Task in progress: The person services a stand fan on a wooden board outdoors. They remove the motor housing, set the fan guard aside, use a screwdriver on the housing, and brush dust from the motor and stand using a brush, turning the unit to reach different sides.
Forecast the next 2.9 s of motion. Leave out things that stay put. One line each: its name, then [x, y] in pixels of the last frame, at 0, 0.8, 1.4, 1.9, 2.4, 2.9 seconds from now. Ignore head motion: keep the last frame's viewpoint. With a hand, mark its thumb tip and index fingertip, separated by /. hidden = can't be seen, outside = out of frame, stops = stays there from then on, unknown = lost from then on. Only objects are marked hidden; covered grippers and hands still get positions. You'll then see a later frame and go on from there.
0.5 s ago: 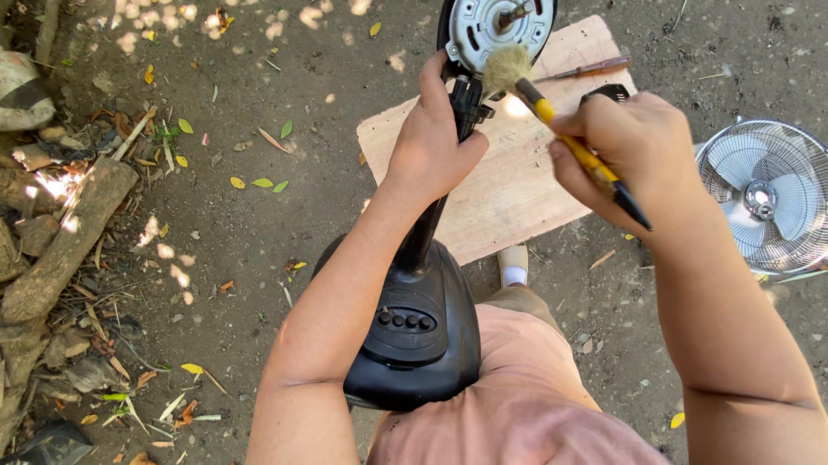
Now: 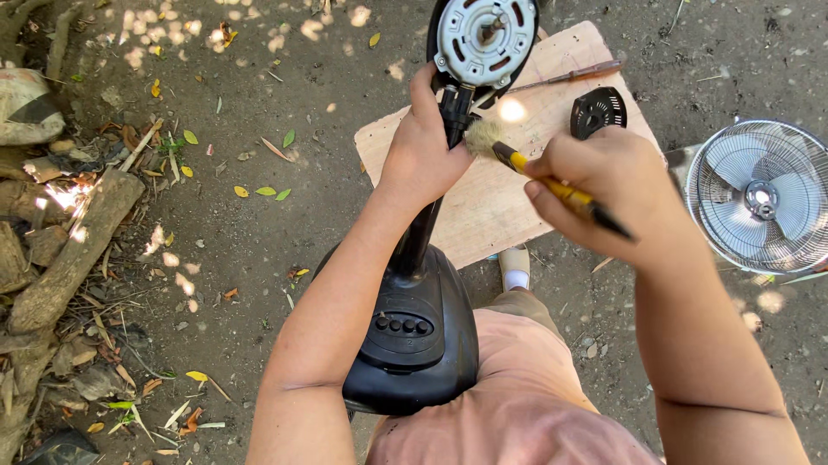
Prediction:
yellow-handled paintbrush: [546, 178] [622, 109] [582, 125] [528, 169] [575, 175] [643, 159]
left hand: [471, 135]/[429, 59] [465, 137]/[429, 58] [460, 137]/[420, 58] [459, 140]/[418, 60] [461, 140]/[416, 61] [468, 141]/[447, 102]
right hand: [544, 176]/[564, 172] [581, 121]/[586, 116] [563, 142]/[572, 145] [542, 170]/[548, 165] [565, 170]/[576, 165] [626, 153]/[638, 153]

